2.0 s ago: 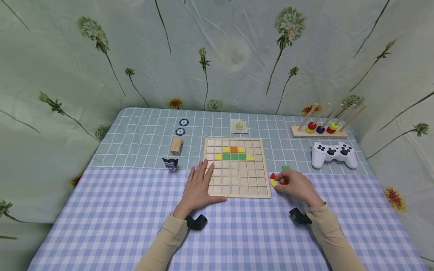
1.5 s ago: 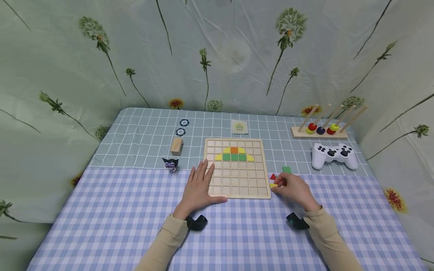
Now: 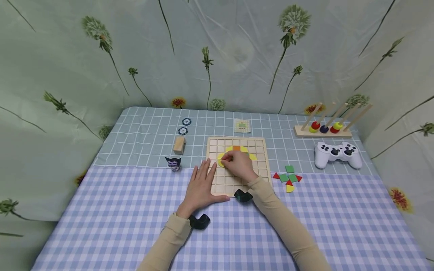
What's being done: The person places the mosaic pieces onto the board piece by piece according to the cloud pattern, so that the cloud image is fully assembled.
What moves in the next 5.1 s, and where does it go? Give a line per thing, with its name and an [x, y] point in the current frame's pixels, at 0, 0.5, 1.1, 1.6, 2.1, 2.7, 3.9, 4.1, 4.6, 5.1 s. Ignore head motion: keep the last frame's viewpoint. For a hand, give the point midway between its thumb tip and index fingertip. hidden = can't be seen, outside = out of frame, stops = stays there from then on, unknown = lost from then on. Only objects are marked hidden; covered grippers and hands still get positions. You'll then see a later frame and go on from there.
green square tile: [290, 169] [290, 169] [290, 169] [290, 169] [290, 169] [290, 169] [261, 162] [246, 164] [230, 164] [229, 164]
right hand: [220, 161] [219, 164] [219, 163] [219, 164] [240, 164] [287, 168] [259, 165] [247, 165] [230, 163] [228, 162]

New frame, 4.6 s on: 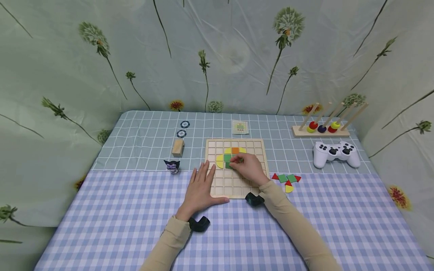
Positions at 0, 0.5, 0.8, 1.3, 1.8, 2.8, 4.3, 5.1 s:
green square tile: [283, 178] [283, 178] [283, 178] [283, 178] [283, 178] [284, 176] [236, 165] [236, 165]
right hand: [228, 164] [227, 163] [227, 166] [240, 166] [274, 170] [281, 177] [235, 164] [244, 166]

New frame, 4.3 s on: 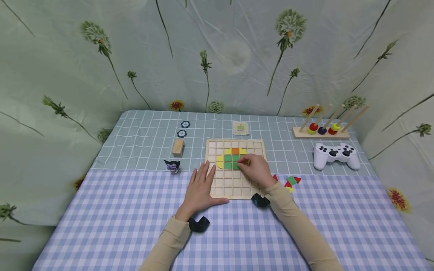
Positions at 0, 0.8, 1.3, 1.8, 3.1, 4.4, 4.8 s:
green square tile: [292, 181] [292, 181] [292, 180] [293, 180] [284, 171] [244, 166] [244, 166]
right hand: [236, 165] [245, 167] [279, 171] [290, 180] [281, 173] [245, 164] [246, 166]

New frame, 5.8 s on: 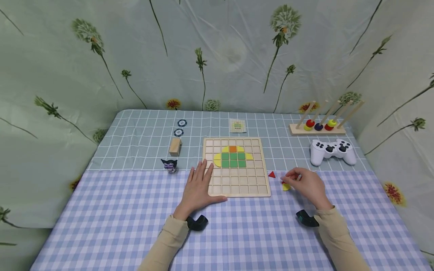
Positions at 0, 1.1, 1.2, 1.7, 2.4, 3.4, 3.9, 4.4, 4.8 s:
yellow quarter-circle tile: [285, 187] [287, 187] [285, 184] [263, 168] [250, 163] stops
right hand: [284, 179] [282, 191] [281, 186] [263, 167] [249, 161] [248, 163] [258, 163] [271, 174] [272, 177]

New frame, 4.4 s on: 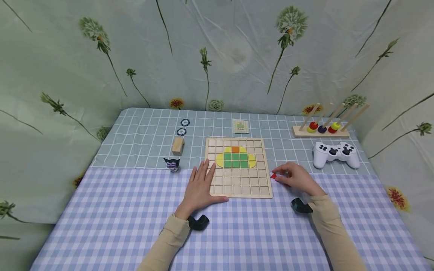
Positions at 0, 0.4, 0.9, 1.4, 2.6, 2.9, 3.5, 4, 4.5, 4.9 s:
red triangle tile: [274, 175] [276, 176] [272, 171] [244, 171] [228, 174] stops
right hand: [274, 176] [275, 179] [270, 174] [241, 174] [226, 174] [230, 174] [274, 178] [290, 189] [288, 187] [284, 185]

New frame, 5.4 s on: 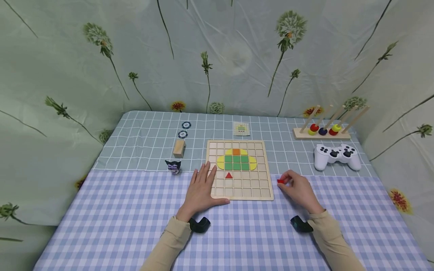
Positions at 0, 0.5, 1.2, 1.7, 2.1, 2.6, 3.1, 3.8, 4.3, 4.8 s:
red triangle tile: [281, 181] [263, 174] [239, 173] [237, 176] stops
red triangle tile: [299, 180] [299, 180] [299, 180] [299, 180] [299, 180] [299, 180] [299, 181] [298, 181] [297, 182] [279, 177]
right hand: [279, 183] [261, 177] [237, 175] [236, 175] [238, 177] [262, 176] [290, 174] [296, 185] [296, 186] [278, 179]

